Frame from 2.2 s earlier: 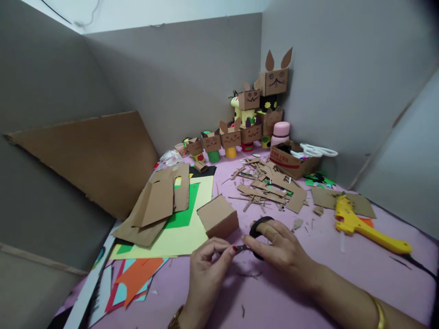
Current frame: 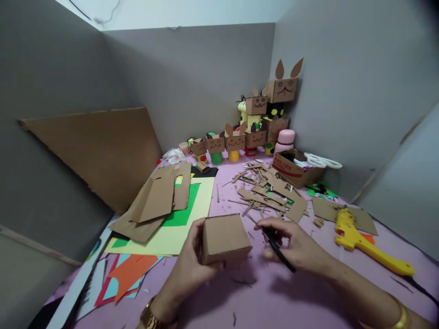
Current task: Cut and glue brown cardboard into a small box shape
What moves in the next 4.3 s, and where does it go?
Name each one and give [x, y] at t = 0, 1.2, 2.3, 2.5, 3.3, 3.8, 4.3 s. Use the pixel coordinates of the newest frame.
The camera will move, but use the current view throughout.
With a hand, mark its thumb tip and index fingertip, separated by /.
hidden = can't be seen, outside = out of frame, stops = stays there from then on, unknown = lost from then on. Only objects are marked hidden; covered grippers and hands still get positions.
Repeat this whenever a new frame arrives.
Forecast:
small brown cardboard box: [225, 239] [231, 242] [236, 245] [236, 245] [229, 229] [239, 226] [238, 242]
black-handled scissors: [270, 239] [276, 267] [275, 270] [275, 271] [266, 229] [267, 221] [263, 231]
left hand: [224, 264]/[215, 224] [224, 271]/[221, 227] [234, 278]/[225, 230] [233, 280]/[226, 230] [223, 247]/[222, 223] [243, 265]/[253, 239] [233, 237]/[208, 209]
right hand: [260, 253]/[254, 232] [282, 270]/[266, 262] [279, 270]/[269, 265] [279, 275]/[270, 269] [257, 235]/[254, 231] [258, 229]/[259, 221] [254, 258]/[251, 220]

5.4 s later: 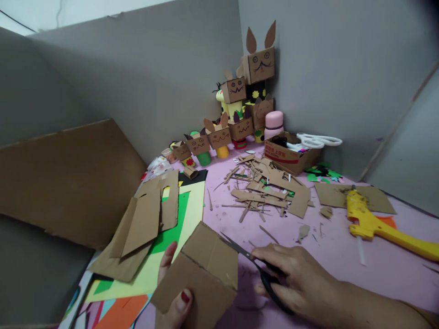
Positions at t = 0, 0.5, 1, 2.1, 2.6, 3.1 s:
small brown cardboard box: [199, 279] [199, 279] hidden [213, 278] [198, 277] [198, 276]
right hand: [257, 286]/[253, 274] [258, 290]/[262, 287] [262, 287]/[260, 280] [266, 280]/[262, 272] [262, 291]/[259, 277] [263, 287]/[266, 286]

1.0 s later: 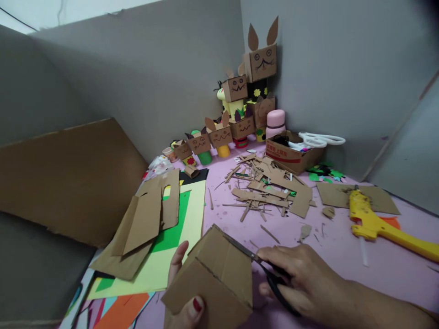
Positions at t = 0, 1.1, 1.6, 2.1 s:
small brown cardboard box: hidden [213, 277] [198, 276] [199, 274]

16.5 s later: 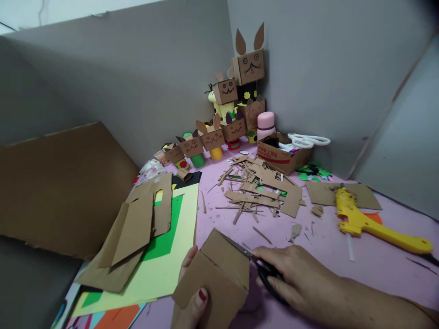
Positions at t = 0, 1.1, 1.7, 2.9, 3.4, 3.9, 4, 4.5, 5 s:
small brown cardboard box: [213, 280] [194, 275] [214, 283] [211, 304] [208, 306] [208, 306] [208, 306] [214, 306] [218, 307]
black-handled scissors: [256, 261] [256, 259] [266, 252] [268, 265] [271, 267] [270, 267] [268, 267] stops
left hand: [201, 283]/[191, 252] [185, 273]/[182, 261] [221, 300]/[185, 249] outside/[195, 249] outside/[192, 247] outside/[194, 248] outside/[194, 248] outside/[198, 246] outside/[200, 244]
right hand: [266, 280]/[257, 282] [269, 282]/[261, 283] [256, 268]/[248, 250] [273, 291]/[277, 280] [273, 293]/[279, 282] [276, 286]/[278, 285] stops

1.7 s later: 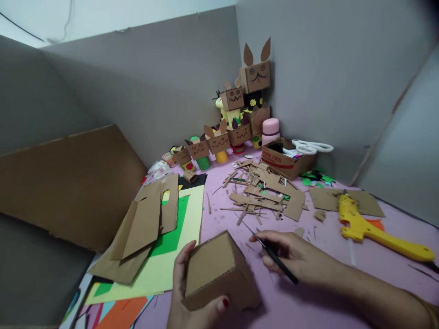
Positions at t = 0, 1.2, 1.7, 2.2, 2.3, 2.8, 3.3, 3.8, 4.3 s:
small brown cardboard box: [219, 277] [217, 295] [214, 297] [214, 297] [214, 297] [220, 298] [223, 299] [222, 300] [217, 293]
black-handled scissors: [269, 251] [271, 264] [274, 266] [273, 266] [271, 266] [270, 267] [269, 267] [269, 267] [277, 253]
left hand: [226, 291]/[193, 244] [223, 324]/[202, 245] outside/[199, 243] outside/[200, 244] outside/[201, 244] outside/[204, 242] outside/[206, 241] outside/[205, 241] outside/[199, 240]
right hand: [260, 265]/[252, 249] [275, 289]/[279, 279] [275, 291]/[281, 281] [279, 284]/[281, 283] [277, 286]/[279, 281] [278, 284]/[280, 282] [277, 284]/[281, 283] [281, 279]/[278, 282] [273, 274]/[265, 258]

